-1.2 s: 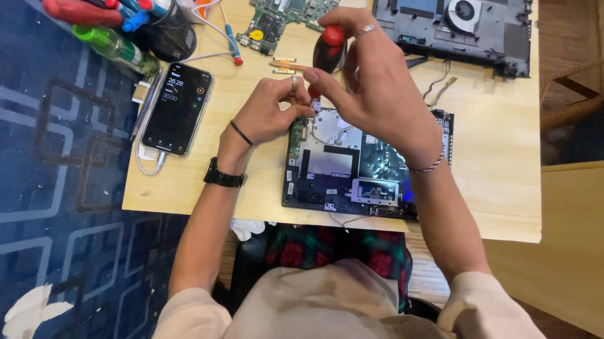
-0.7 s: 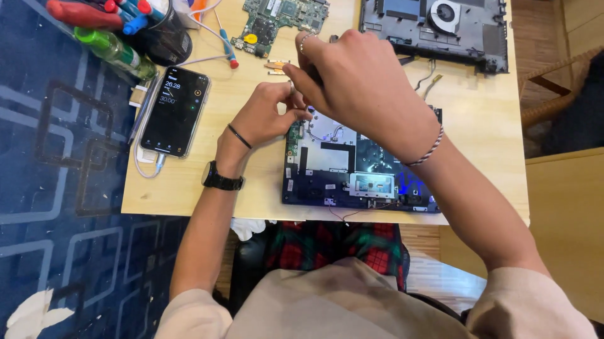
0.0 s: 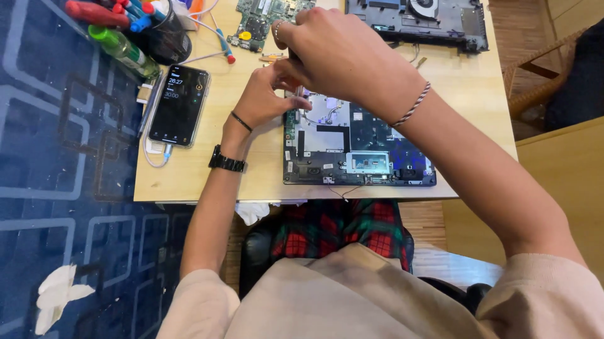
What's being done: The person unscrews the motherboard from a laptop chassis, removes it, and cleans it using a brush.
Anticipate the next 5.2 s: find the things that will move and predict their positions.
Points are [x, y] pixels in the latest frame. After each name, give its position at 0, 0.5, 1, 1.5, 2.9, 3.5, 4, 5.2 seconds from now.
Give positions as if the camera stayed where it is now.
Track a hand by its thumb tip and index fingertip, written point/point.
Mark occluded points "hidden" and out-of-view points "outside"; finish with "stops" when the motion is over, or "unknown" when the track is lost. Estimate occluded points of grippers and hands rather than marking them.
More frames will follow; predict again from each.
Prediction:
red and black screwdriver: [295, 62] [300, 59] [297, 51] [305, 56] [319, 68] [301, 83] [297, 87] hidden
left hand: [316, 106]/[306, 85] [313, 97]/[310, 87] [305, 93]/[304, 91] [305, 92]/[305, 88] [302, 110]/[302, 113] [291, 123]/[292, 125] [289, 125]/[288, 126] [293, 126]/[298, 123]
right hand: [283, 60]/[299, 50] [279, 64]/[284, 36] [284, 53]/[281, 30] [290, 49]/[294, 37] [313, 40]/[335, 55] [289, 63]/[295, 56] [289, 74]/[287, 69] [267, 91]/[284, 80]

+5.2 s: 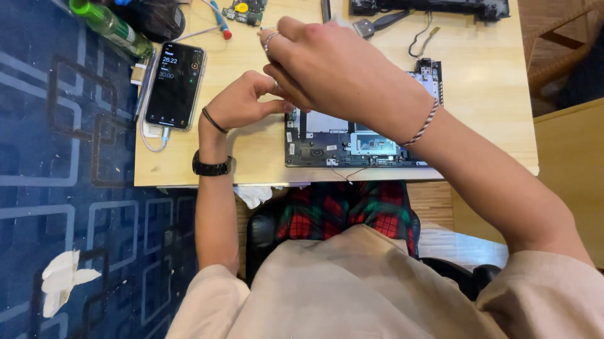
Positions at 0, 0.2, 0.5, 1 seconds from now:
right hand: [266, 68]/[284, 55] [270, 91]/[266, 81] [259, 88]/[291, 72] [282, 85]/[283, 54]

